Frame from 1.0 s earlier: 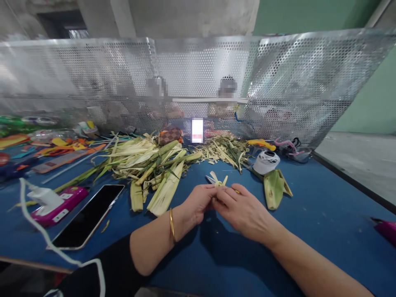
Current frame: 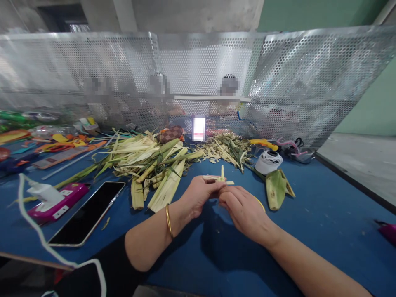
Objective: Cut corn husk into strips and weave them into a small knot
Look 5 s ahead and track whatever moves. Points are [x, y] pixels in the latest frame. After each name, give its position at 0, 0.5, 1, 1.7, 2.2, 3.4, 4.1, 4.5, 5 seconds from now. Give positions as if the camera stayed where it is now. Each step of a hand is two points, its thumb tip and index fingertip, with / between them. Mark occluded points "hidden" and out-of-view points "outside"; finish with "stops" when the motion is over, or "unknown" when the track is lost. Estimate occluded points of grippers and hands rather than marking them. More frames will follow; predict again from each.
woven corn husk knot: [222, 181] [220, 182] [225, 185] [231, 192] [234, 195] [225, 183] [228, 195] [225, 185] [226, 189]
left hand: [234, 183]/[229, 184] [228, 183]/[228, 178] [236, 186]/[229, 190] [239, 196]/[227, 201] [240, 205]/[240, 214] [236, 186]/[226, 192] [237, 191]/[234, 201] [232, 184]/[232, 190] [234, 186]/[230, 189]
right hand: [223, 201]/[220, 209] [235, 183]/[234, 184] [235, 181]/[239, 196] [235, 181]/[239, 191] [230, 186]/[235, 195] [234, 188]/[243, 201] [234, 180]/[240, 193] [230, 199]/[221, 196] [226, 205]/[224, 211]

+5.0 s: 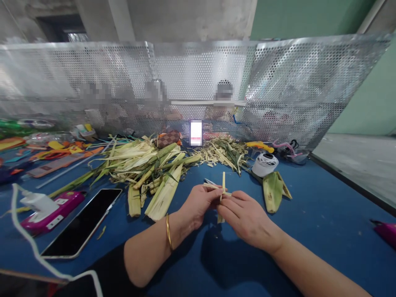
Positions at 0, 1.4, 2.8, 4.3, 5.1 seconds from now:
woven corn husk knot: [223, 193] [230, 193] [227, 191] [217, 182] [198, 186]
tapered green corn husk leaf: [286, 189] [286, 189] [286, 189] [286, 189] [308, 157]
left hand: [230, 190]/[227, 193] [236, 198]/[229, 207] [230, 185]/[228, 201] [222, 183]/[223, 185] [185, 186]/[200, 181]
right hand: [222, 209]/[221, 216] [230, 185]/[235, 197] [241, 174]/[235, 178] [230, 188]/[225, 192] [309, 169]/[312, 173]

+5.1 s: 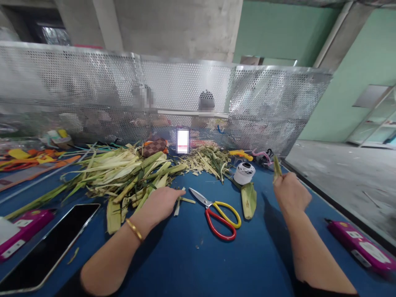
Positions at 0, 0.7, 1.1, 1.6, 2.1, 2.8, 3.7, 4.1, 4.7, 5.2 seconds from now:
tapered green corn husk leaf: [277, 168] [202, 198] [199, 196] [201, 194] [199, 195] [209, 218] [208, 214] [206, 216] [205, 230] [202, 232]
left hand: [168, 200]/[184, 193] [208, 200]/[208, 205] [205, 200]/[205, 203] [207, 199]/[207, 202] [205, 199]/[201, 208] [208, 217]/[204, 225] [202, 194]/[201, 199] [203, 195]/[202, 200] [210, 202]/[210, 212] [208, 202]/[208, 213]
right hand: [278, 179]/[281, 182] [208, 198]/[210, 208] [203, 208]/[212, 212] [207, 201]/[211, 212] [267, 172]/[268, 175] [216, 201]/[214, 186] [208, 206]/[213, 216] [207, 203]/[211, 217] [208, 200]/[212, 207] [207, 202]/[211, 207]

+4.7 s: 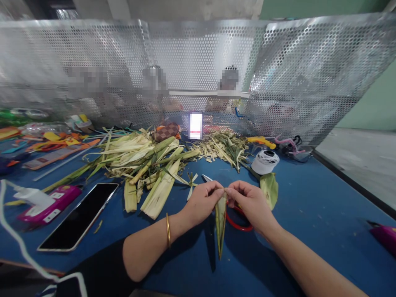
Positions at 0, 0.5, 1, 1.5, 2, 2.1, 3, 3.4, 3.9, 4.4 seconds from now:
tapered green corn husk leaf: [220, 219] [217, 222] [215, 226] [209, 205] [216, 214] [222, 216] [231, 179] [233, 182] [231, 188] [214, 188]
narrow corn husk strip: hidden hidden hidden [230, 227] [255, 228] [231, 174] hidden hidden hidden hidden
left hand: [227, 190]/[226, 200] [224, 190]/[224, 202] [228, 190]/[222, 200] [209, 174]/[210, 183] [217, 181]/[217, 188] [219, 185]/[219, 192] [223, 192]/[223, 195] [230, 193]/[225, 198] [232, 203]/[227, 203] [214, 181]/[212, 189]
right hand: [224, 188]/[227, 195] [223, 190]/[226, 195] [227, 192]/[228, 199] [249, 226]/[255, 234] [241, 183]/[247, 190] [252, 168]/[251, 171] [236, 178]/[241, 180] [226, 188]/[233, 192] [231, 185]/[236, 193] [214, 207]/[222, 210]

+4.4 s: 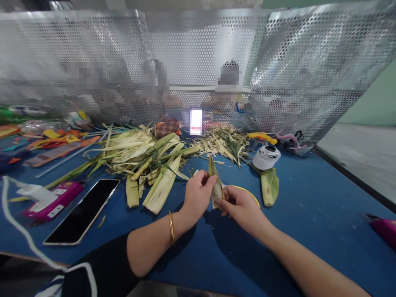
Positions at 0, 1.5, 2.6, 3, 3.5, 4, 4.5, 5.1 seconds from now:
tapered green corn husk leaf: [215, 183] [223, 172] [229, 176] [229, 178] [225, 174] stops
left hand: [216, 176]/[214, 184] [227, 190]/[224, 191] [232, 187]/[228, 192] [234, 188]/[229, 194] [228, 183]/[224, 189] [228, 186]/[227, 194] [230, 190]/[229, 193] [223, 192]/[222, 198]
right hand: [216, 202]/[223, 205] [221, 188]/[228, 190] [227, 186]/[229, 192] [225, 188]/[225, 190] [221, 190]/[225, 197] [223, 190]/[227, 197] [226, 188]/[229, 193] [229, 193]/[232, 201]

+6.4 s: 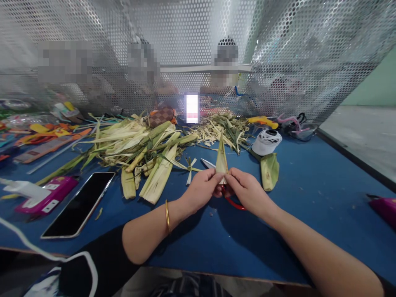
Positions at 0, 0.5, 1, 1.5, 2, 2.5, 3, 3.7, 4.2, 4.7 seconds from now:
tapered green corn husk leaf: [221, 161] [225, 163] [221, 168] [220, 173] [223, 172] [219, 170] [220, 168] [220, 174] [230, 192] [235, 182]
narrow corn husk strip: hidden hidden [231, 182] [238, 174] [265, 157] [297, 136] [293, 163] [300, 160] stops
left hand: [229, 173]/[226, 182] [233, 177]/[229, 187] [232, 172]/[230, 186] [227, 171]/[226, 188] [221, 174]/[214, 186] [220, 173]/[212, 186] [222, 173]/[215, 187] [227, 174]/[228, 190] [234, 193]/[229, 208] [235, 200]/[236, 177]
right hand: [223, 177]/[229, 187] [224, 174]/[230, 184] [225, 178]/[232, 189] [233, 175]/[246, 185] [266, 158]/[279, 164] [296, 136]/[306, 150] [268, 165]/[282, 176] [236, 165]/[236, 160] [228, 168]/[228, 170] [237, 160]/[241, 165]

